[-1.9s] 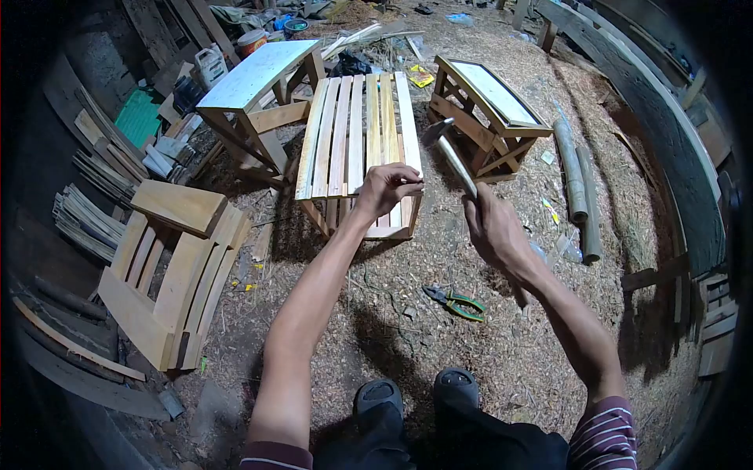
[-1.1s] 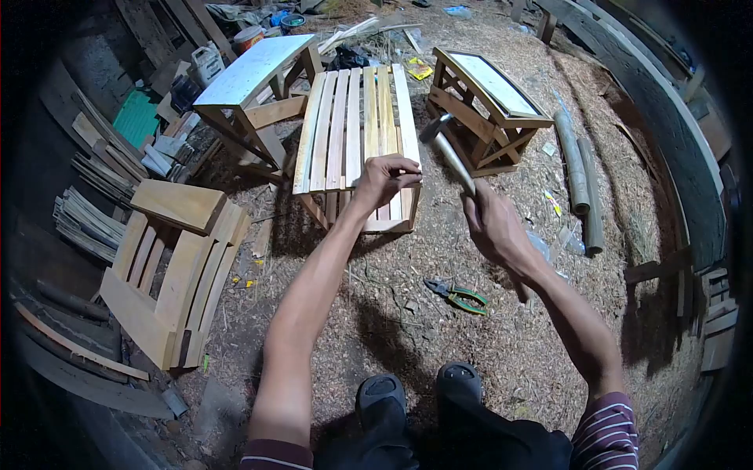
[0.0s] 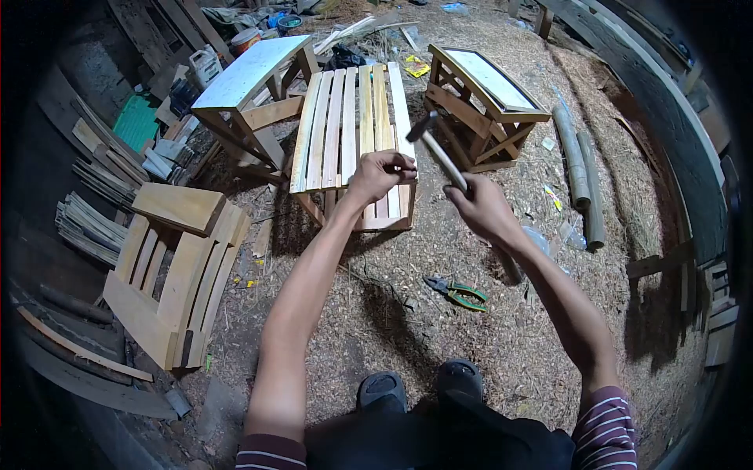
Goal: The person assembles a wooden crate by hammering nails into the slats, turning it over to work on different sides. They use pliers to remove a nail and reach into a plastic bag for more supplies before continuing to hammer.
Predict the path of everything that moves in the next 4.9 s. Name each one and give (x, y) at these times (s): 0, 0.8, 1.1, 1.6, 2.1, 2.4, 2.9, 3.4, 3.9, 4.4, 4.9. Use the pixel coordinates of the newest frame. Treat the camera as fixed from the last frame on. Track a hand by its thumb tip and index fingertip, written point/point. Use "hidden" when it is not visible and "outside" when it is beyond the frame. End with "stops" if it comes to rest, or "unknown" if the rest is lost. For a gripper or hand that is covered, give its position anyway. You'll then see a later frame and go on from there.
wooden-handled hammer: (455, 177) (460, 161) (461, 168) (454, 187) (457, 173) (464, 160) (456, 179) (451, 195) (457, 161) (451, 193) (466, 161)
left hand: (412, 174)/(414, 166) (397, 141)/(387, 124) stops
right hand: (446, 190)/(451, 191) (449, 167)/(455, 165) (463, 193)/(472, 190) (460, 201)/(463, 201) (460, 196)/(467, 195) (463, 174)/(471, 182) (460, 194)/(469, 195) (460, 205)/(466, 207) (462, 180)/(468, 182) (454, 202)/(462, 200) (461, 187)/(466, 190)

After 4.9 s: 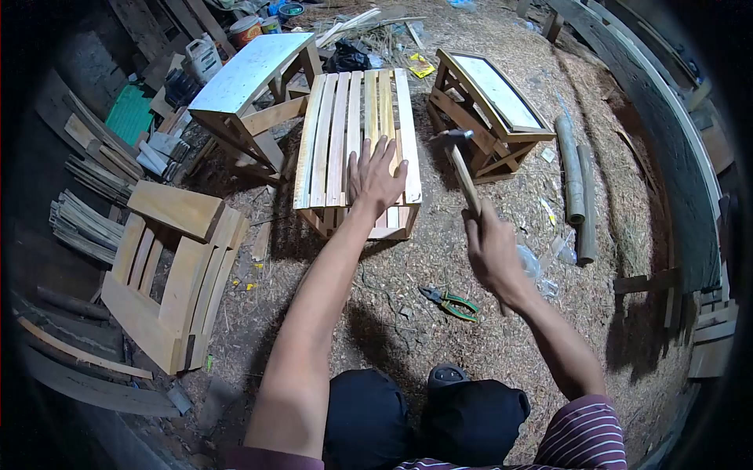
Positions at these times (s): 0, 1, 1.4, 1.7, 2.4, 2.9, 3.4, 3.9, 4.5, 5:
wooden-handled hammer: (472, 197) (473, 211) (473, 214) (466, 218) (443, 209) (447, 216) (454, 221) (449, 239) (453, 228) (442, 235)
right hand: (465, 224)/(469, 226) (467, 218)/(463, 233) (473, 222)/(472, 223) (465, 227)/(468, 222) (438, 215)/(446, 214) (442, 217)/(442, 233) (446, 226)/(447, 235) (444, 248)/(451, 248) (448, 242)/(457, 248) (442, 254)/(454, 258)

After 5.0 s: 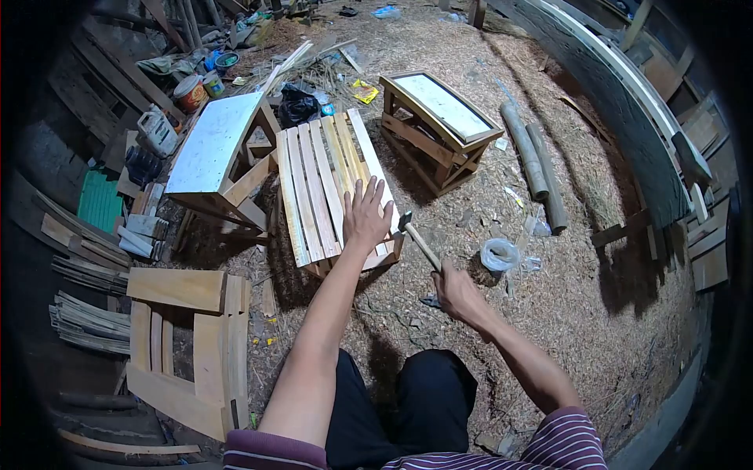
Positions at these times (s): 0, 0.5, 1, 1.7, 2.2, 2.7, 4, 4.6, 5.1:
wooden-handled hammer: (431, 257) (439, 240) (444, 239) (442, 234) (431, 255) (436, 234) (433, 249) (430, 260) (446, 238)
right hand: (435, 273)/(445, 273) (442, 257)/(449, 256) (439, 252)/(448, 253) (442, 251)/(449, 253) (439, 269)/(445, 266) (440, 254)/(447, 253) (437, 266)/(445, 268) (437, 277)/(442, 275) (444, 259)/(450, 257)

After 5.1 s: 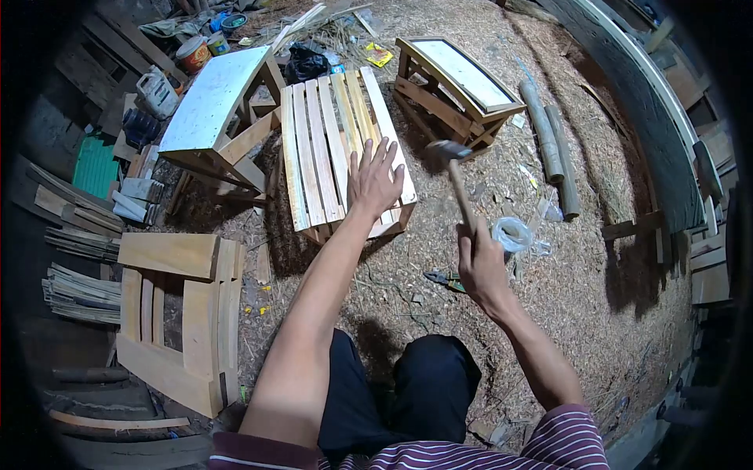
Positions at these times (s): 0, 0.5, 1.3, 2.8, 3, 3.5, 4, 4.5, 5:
wooden-handled hammer: (466, 209) (442, 223) (443, 226) (454, 212) (442, 230) (451, 213) (437, 231) (441, 228) (460, 217)
right hand: (462, 232)/(468, 230) (450, 247)/(457, 247) (449, 246)/(454, 244) (452, 240)/(458, 242) (447, 247)/(454, 247) (452, 238)/(458, 240) (445, 252)/(451, 251) (447, 244)/(454, 246) (456, 238)/(462, 243)

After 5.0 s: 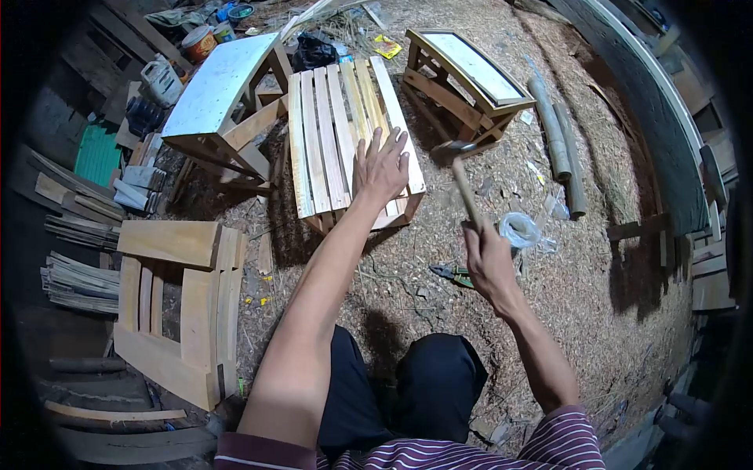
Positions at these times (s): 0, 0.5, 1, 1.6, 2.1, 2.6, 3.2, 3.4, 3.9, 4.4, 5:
wooden-handled hammer: (472, 207) (453, 219) (479, 205) (449, 221) (483, 204) (448, 225) (480, 207) (447, 215) (427, 191) (414, 193) (425, 245)
left hand: (406, 155)/(403, 132) (400, 150)/(401, 129) (401, 155)/(402, 134) (399, 152)/(400, 132) (401, 155)/(402, 135) (402, 155)/(403, 134) (401, 156)/(403, 135) (400, 158)/(402, 137) (400, 155)/(401, 136) (364, 189)/(368, 169) (327, 217)/(321, 221)
right hand: (468, 229)/(473, 234) (456, 232)/(463, 234) (473, 222)/(474, 220) (453, 239)/(459, 244) (471, 222)/(471, 220) (453, 242)/(457, 241) (475, 217)/(472, 214) (445, 229)/(450, 238) (415, 203)/(419, 192) (422, 205)/(418, 187) (412, 221)/(414, 213)

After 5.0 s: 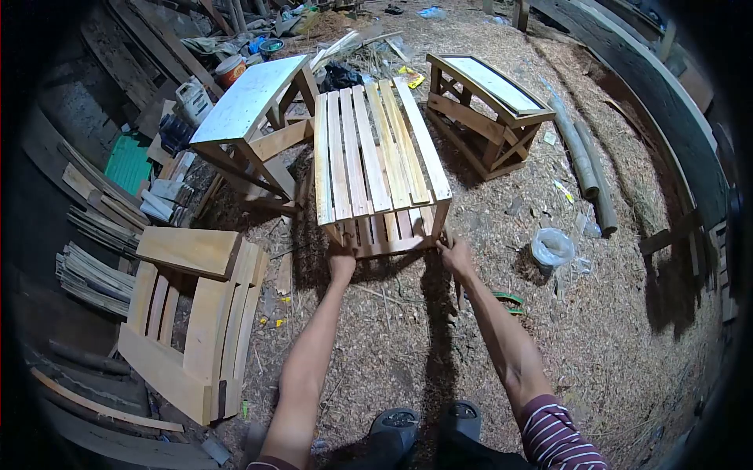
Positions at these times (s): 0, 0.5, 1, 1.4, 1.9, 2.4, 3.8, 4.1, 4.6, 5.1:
wooden-handled hammer: (454, 268) (459, 250) (453, 252) (449, 229) (520, 166) (460, 256) (451, 182) (456, 186) (441, 182) (426, 241)
slatted wooden crate: (380, 164) (396, 161) (390, 163) (364, 158) (420, 127) (418, 142) (425, 167) (425, 171) (426, 168) (426, 164)
left hand: (351, 235)/(345, 240) (353, 204)/(345, 222) (351, 228)/(313, 237) (361, 207)/(320, 226) (380, 157)/(344, 138) (428, 128)/(435, 85) (376, 205)/(393, 209) (389, 231)/(397, 220) (383, 223)/(392, 218) (358, 191)/(380, 187)
right hand: (440, 243)/(442, 234) (445, 232)/(446, 230) (442, 239)/(444, 237) (435, 233)/(434, 227) (514, 167)/(514, 141) (453, 237)/(454, 230) (434, 200)/(425, 185) (432, 197)/(428, 188) (436, 203)/(425, 187) (404, 238)/(409, 247)

